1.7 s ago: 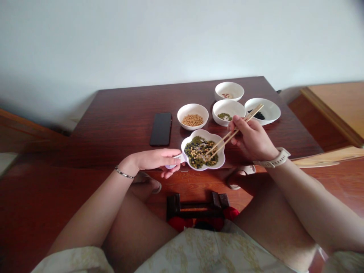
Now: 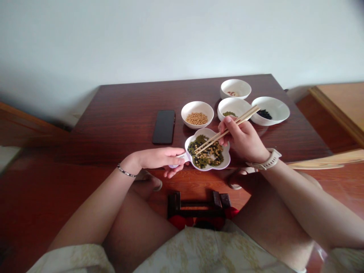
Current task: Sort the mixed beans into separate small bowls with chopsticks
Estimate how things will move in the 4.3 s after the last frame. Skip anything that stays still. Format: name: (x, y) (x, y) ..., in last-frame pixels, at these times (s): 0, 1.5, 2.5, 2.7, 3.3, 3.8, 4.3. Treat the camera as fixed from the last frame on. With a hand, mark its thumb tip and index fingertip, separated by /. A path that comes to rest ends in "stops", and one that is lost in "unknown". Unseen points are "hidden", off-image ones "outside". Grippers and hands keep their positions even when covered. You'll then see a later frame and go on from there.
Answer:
pair of wooden chopsticks: (227, 130) (230, 124) (226, 120) (224, 122) (226, 120) (247, 104) (226, 122)
right hand: (224, 116)/(221, 133) (226, 109)/(223, 127) (221, 102)/(221, 122) (218, 104)/(219, 123) (220, 101)/(222, 121) (250, 84)/(244, 103) (220, 103)/(221, 122)

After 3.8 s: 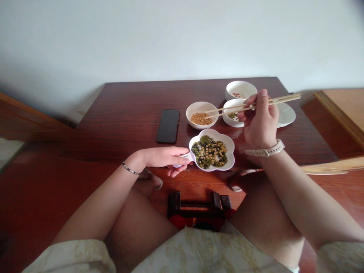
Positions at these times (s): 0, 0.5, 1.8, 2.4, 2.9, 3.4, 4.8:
pair of wooden chopsticks: (253, 105) (231, 123) (230, 125) (230, 123) (250, 107) (235, 122) (237, 122)
right hand: (257, 86)/(249, 104) (226, 104)/(226, 123) (225, 106)/(224, 125) (227, 104)/(226, 123) (255, 87)/(246, 105) (234, 101)/(231, 121) (235, 101)/(234, 120)

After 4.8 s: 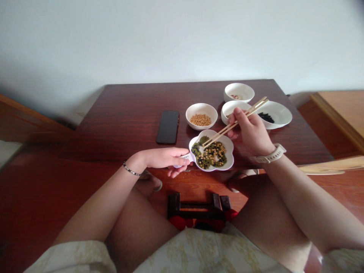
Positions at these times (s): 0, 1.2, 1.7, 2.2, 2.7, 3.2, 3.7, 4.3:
pair of wooden chopsticks: (235, 123) (241, 124) (240, 125) (241, 125) (244, 123) (240, 124) (239, 125) (251, 110)
right hand: (233, 103)/(233, 122) (240, 108)/(235, 126) (239, 110)/(233, 127) (242, 109)/(235, 126) (243, 104)/(238, 124) (236, 106)/(234, 124) (236, 107)/(232, 126) (258, 89)/(248, 111)

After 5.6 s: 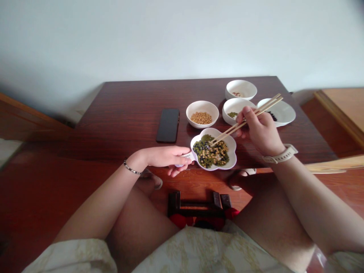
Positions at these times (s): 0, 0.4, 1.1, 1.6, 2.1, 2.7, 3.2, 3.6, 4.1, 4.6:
pair of wooden chopsticks: (246, 121) (247, 120) (250, 117) (249, 118) (247, 118) (247, 119) (249, 118) (252, 116) (259, 105) (265, 114)
right hand: (243, 104)/(239, 124) (245, 103)/(239, 123) (247, 98)/(242, 119) (245, 100)/(241, 121) (243, 102)/(237, 122) (244, 101)/(238, 121) (245, 101)/(240, 121) (248, 97)/(243, 119) (268, 82)/(251, 105) (262, 96)/(251, 120)

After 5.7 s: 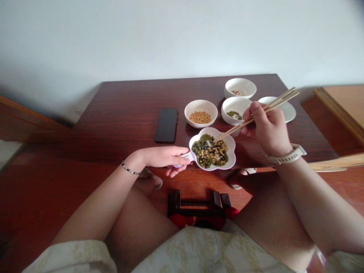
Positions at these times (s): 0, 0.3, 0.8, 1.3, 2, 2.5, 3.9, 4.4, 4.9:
pair of wooden chopsticks: (257, 115) (255, 116) (254, 116) (254, 115) (249, 102) (272, 106) (301, 112) (293, 121) (263, 136)
white flower-shaped dish with handle, holding mixed beans: (212, 149) (212, 150) (212, 150) (212, 149) (213, 149) (220, 149) (229, 152) (228, 151) (226, 149)
left hand: (194, 163)/(185, 166) (194, 164)/(185, 166) (194, 164)/(185, 166) (195, 164)/(185, 166) (193, 162)/(186, 167) (211, 162)/(201, 170) (217, 164)/(207, 176) (214, 161)/(206, 172) (212, 160)/(206, 170)
right hand: (252, 98)/(244, 120) (249, 100)/(243, 121) (247, 99)/(242, 120) (252, 98)/(244, 119) (258, 78)/(243, 102) (281, 81)/(261, 107) (335, 75)/(298, 113) (303, 93)/(287, 120) (261, 117)/(253, 140)

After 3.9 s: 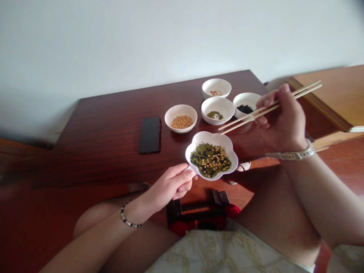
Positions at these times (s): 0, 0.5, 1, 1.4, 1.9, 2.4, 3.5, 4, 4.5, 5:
pair of wooden chopsticks: (270, 108) (264, 117) (240, 135) (238, 134) (236, 134) (234, 132) (233, 128) (235, 98) (235, 113) (228, 135)
white flower-shaped dish with handle, holding mixed beans: (212, 155) (211, 155) (209, 153) stops
left hand: (202, 169)/(194, 183) (199, 167)/(193, 179) (197, 166)/(194, 176) (195, 168)/(193, 175) (194, 163)/(192, 174) (193, 162)/(191, 174) (192, 162)/(189, 174) (197, 164)/(191, 175) stops
right hand: (289, 71)/(268, 108) (266, 90)/(259, 117) (233, 118)/(233, 139) (231, 116)/(235, 134) (231, 116)/(232, 135) (228, 114)/(230, 133) (229, 108)/(231, 129) (235, 74)/(231, 100) (239, 84)/(231, 115) (218, 122)/(221, 140)

